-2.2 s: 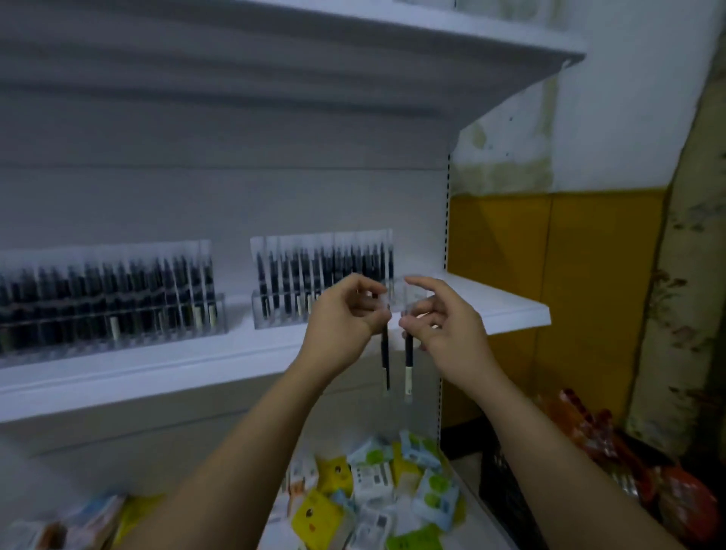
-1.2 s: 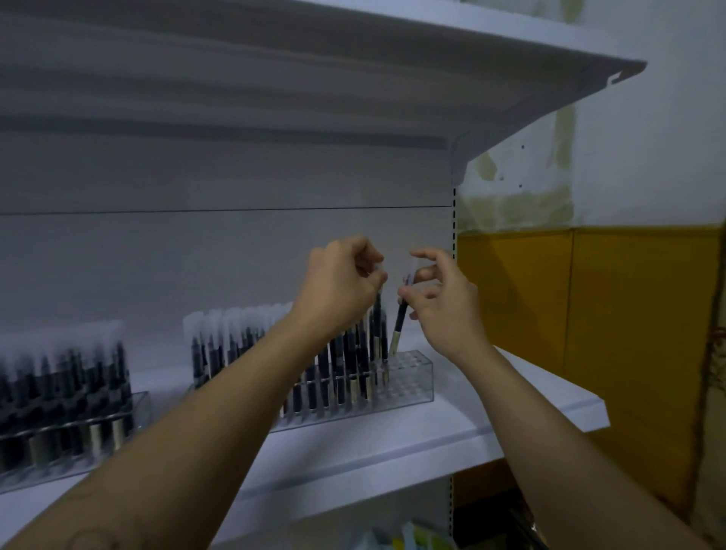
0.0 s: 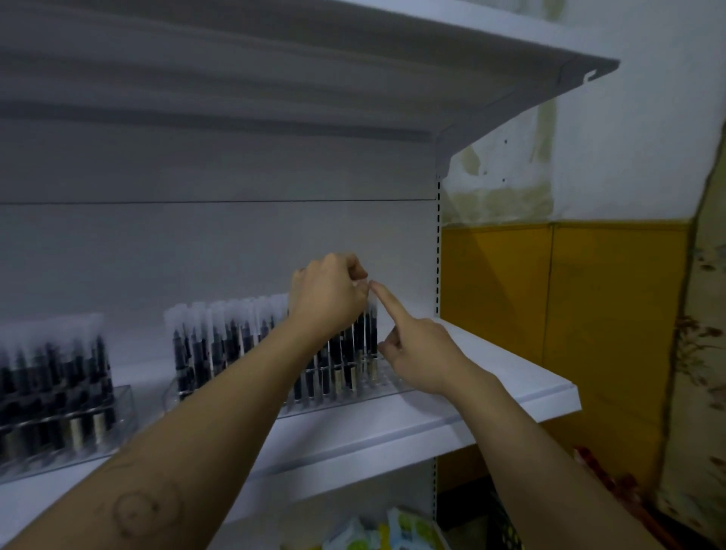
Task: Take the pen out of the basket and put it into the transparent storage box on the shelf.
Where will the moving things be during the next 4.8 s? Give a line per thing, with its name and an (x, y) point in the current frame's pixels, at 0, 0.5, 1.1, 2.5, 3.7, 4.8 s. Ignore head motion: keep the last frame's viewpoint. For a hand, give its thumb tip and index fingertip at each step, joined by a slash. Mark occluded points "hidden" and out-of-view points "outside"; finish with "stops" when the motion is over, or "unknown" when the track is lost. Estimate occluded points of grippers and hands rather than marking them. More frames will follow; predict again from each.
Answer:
left hand: (366, 275)/(363, 275) (351, 301)/(349, 265) (285, 486)/(290, 424) outside outside outside
right hand: (379, 340)/(374, 274) (372, 358)/(397, 271) (308, 492)/(320, 389) outside outside outside

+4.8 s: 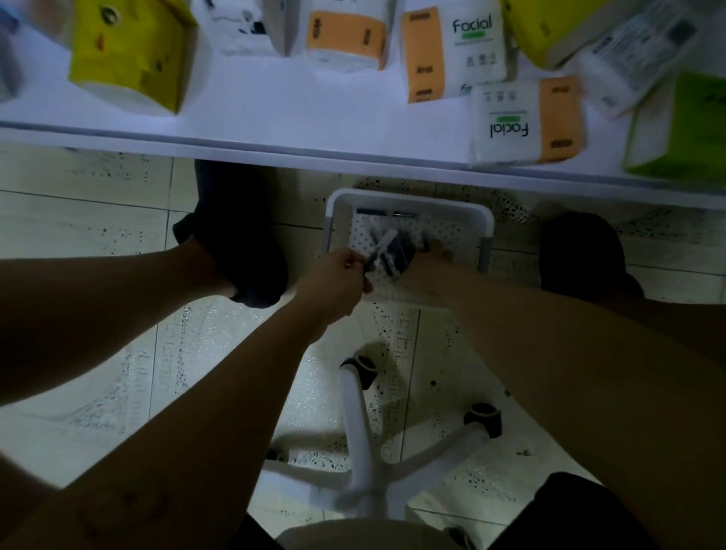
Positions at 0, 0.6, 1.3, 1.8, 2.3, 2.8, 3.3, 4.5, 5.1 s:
black pen with clear cap: (373, 256) (391, 256) (501, 265) hidden hidden hidden hidden hidden hidden
black pen with clear cap: hidden (451, 267) (536, 217) hidden hidden hidden hidden hidden hidden
left hand: (359, 263)/(372, 269) (398, 256)/(407, 265) (533, 242)/(528, 274) unknown
right hand: (399, 271)/(417, 245) (449, 256)/(451, 252) (535, 208)/(541, 230) unknown

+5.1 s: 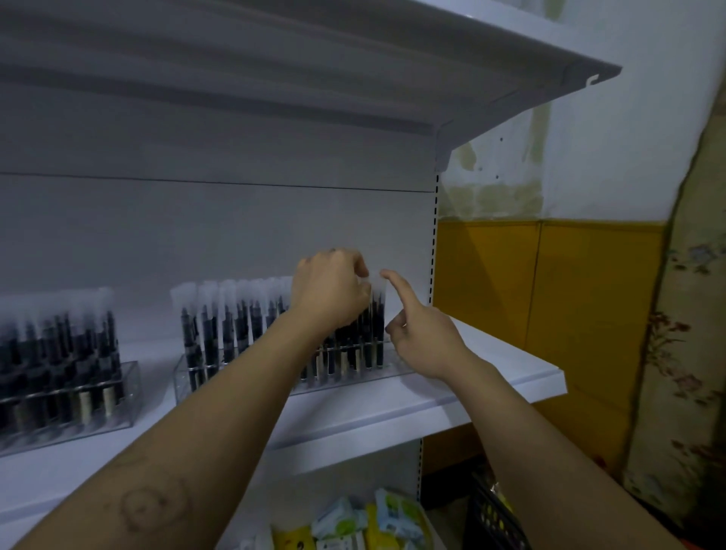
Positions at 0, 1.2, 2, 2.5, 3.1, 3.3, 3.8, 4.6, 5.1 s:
left hand: (366, 273)/(363, 268) outside/(296, 518) outside outside outside outside outside outside outside
right hand: (390, 328)/(383, 264) outside/(343, 481) outside outside outside outside outside outside outside

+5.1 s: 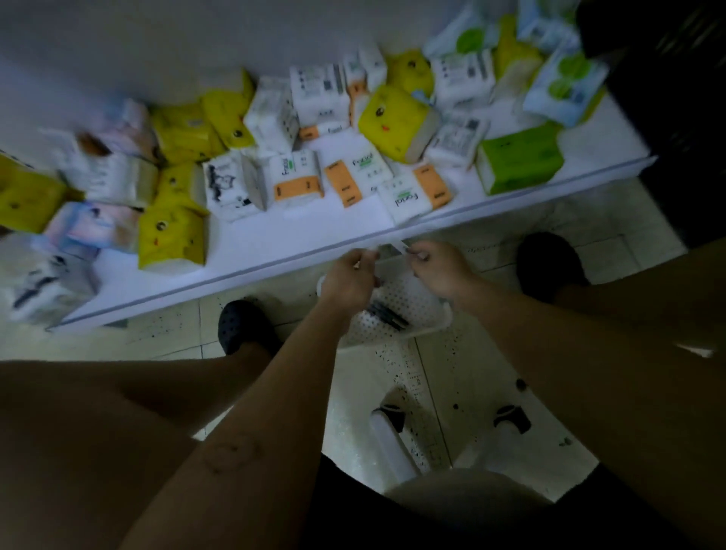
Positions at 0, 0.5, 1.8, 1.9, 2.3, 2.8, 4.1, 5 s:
black pen with clear cap: (365, 270) (429, 169) hidden hidden hidden hidden hidden hidden
black pen with clear cap: (415, 255) (493, 112) hidden hidden hidden hidden hidden hidden
left hand: (371, 244)/(379, 254) (444, 101)/(444, 114) unknown
right hand: (407, 255)/(402, 267) (487, 104)/(469, 129) unknown

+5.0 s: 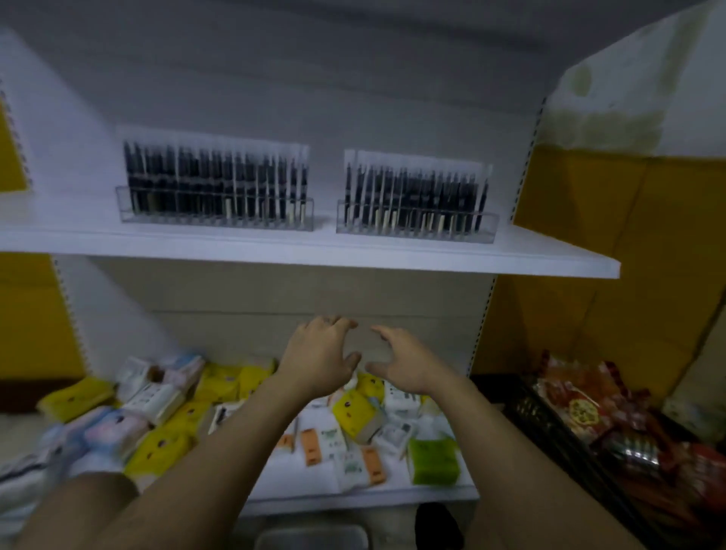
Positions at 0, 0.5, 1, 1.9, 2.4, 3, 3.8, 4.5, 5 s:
black pen with white end: hidden hidden hidden hidden outside outside outside (334, 432) (411, 332)
black pen with white end: hidden hidden hidden hidden hidden hidden outside (370, 436) (431, 324)
left hand: (362, 349)/(355, 316) (305, 481)/(296, 459) outside outside outside outside (271, 539)/outside (343, 416)/(342, 431) (424, 304)/(426, 305)
right hand: (362, 362)/(372, 323) (321, 494)/(326, 463) outside outside outside outside outside (361, 437)/(359, 441) (437, 308)/(440, 309)

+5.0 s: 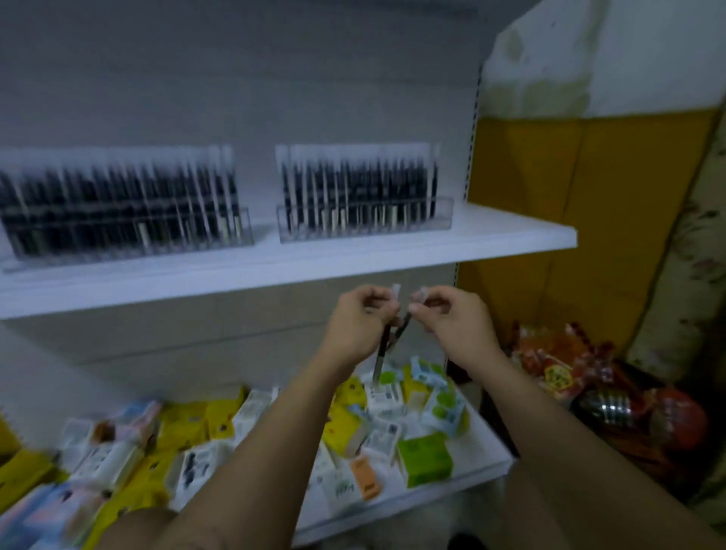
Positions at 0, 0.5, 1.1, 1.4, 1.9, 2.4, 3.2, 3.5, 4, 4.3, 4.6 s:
black pen with white end: (385, 337) (434, 192) (436, 153) (435, 168) (430, 175) hidden hidden hidden hidden hidden hidden
black pen with white end: (405, 323) (465, 201) (454, 150) (444, 170) (441, 177) (441, 177) hidden hidden hidden hidden hidden
left hand: (394, 303)/(396, 304) (444, 155)/(451, 133) (444, 115)/(444, 105) (444, 133)/(442, 131) (435, 134)/(433, 131) (440, 143)/(438, 123) (341, 284)/(336, 253) (302, 389)/(289, 352) (280, 502)/(264, 472) outside outside
right hand: (409, 305)/(412, 306) (464, 166)/(473, 140) (457, 119)/(471, 101) (444, 147)/(449, 129) (436, 170)/(436, 131) (439, 171)/(452, 123) (359, 295)/(359, 250) (324, 379)/(325, 339) (296, 490)/(296, 453) (305, 547)/(304, 521) outside

